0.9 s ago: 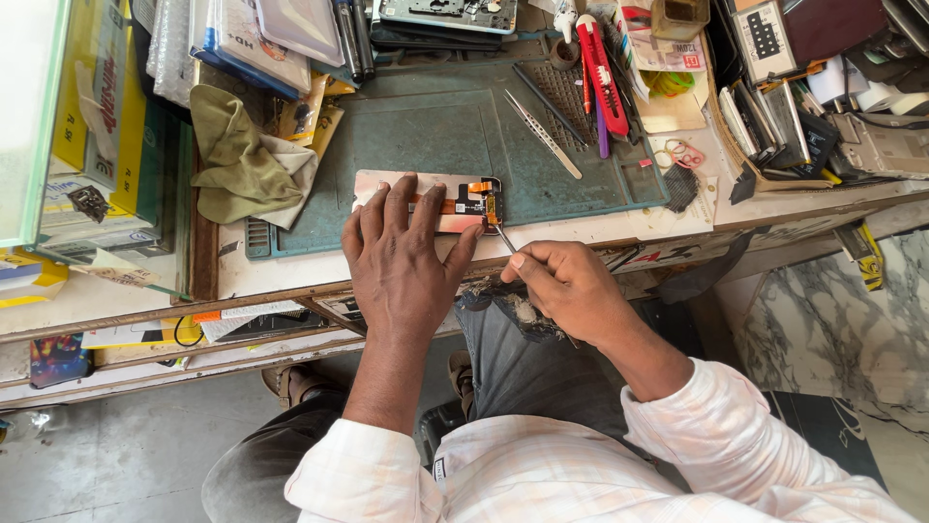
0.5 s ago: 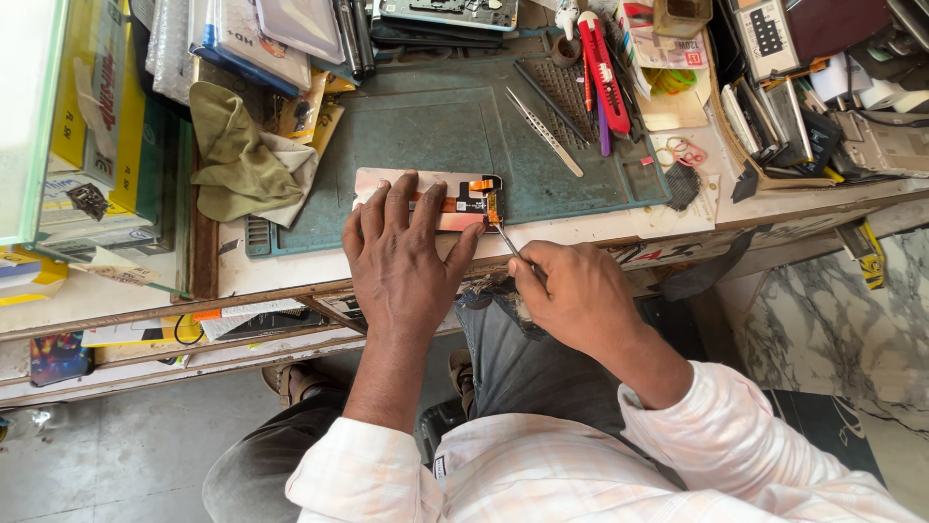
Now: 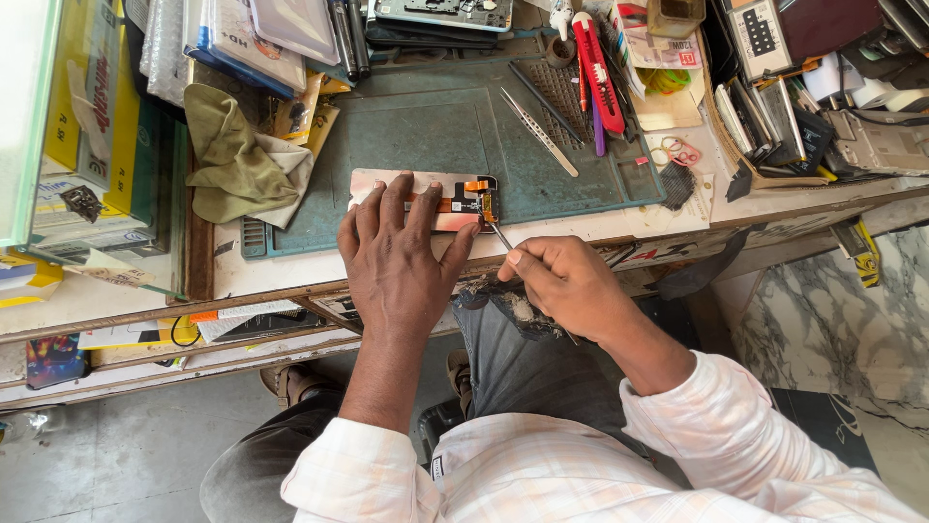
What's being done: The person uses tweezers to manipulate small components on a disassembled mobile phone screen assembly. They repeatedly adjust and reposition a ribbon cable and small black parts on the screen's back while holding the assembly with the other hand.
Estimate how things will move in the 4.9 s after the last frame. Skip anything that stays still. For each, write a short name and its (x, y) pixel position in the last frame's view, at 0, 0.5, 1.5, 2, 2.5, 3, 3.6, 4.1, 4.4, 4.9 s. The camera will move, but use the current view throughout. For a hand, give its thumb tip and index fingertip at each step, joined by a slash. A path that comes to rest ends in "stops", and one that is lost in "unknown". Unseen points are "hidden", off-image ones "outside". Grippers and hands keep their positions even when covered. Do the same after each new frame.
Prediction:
right hand: (511, 257)/(505, 280) (503, 262)/(518, 268) (501, 257)/(521, 266) (503, 253)/(510, 272) (500, 262)/(519, 275) (500, 261)/(506, 277) (496, 251)/(506, 273) (503, 260)/(521, 272) (496, 262)/(515, 277) (486, 257)/(487, 287)

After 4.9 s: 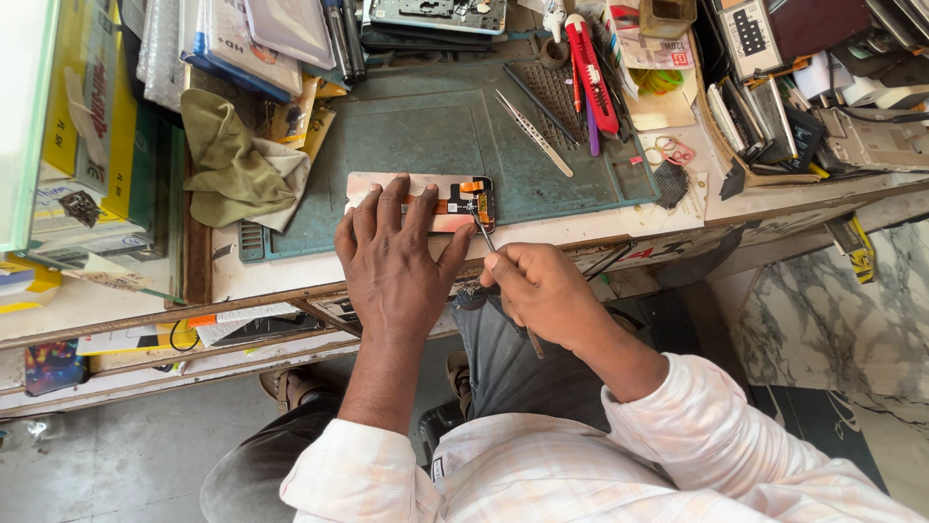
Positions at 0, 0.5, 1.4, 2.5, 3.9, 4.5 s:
right hand: (483, 258)/(485, 288) (491, 257)/(509, 270) (498, 260)/(518, 274) (492, 271)/(510, 289) (494, 263)/(499, 293) (499, 259)/(519, 273)

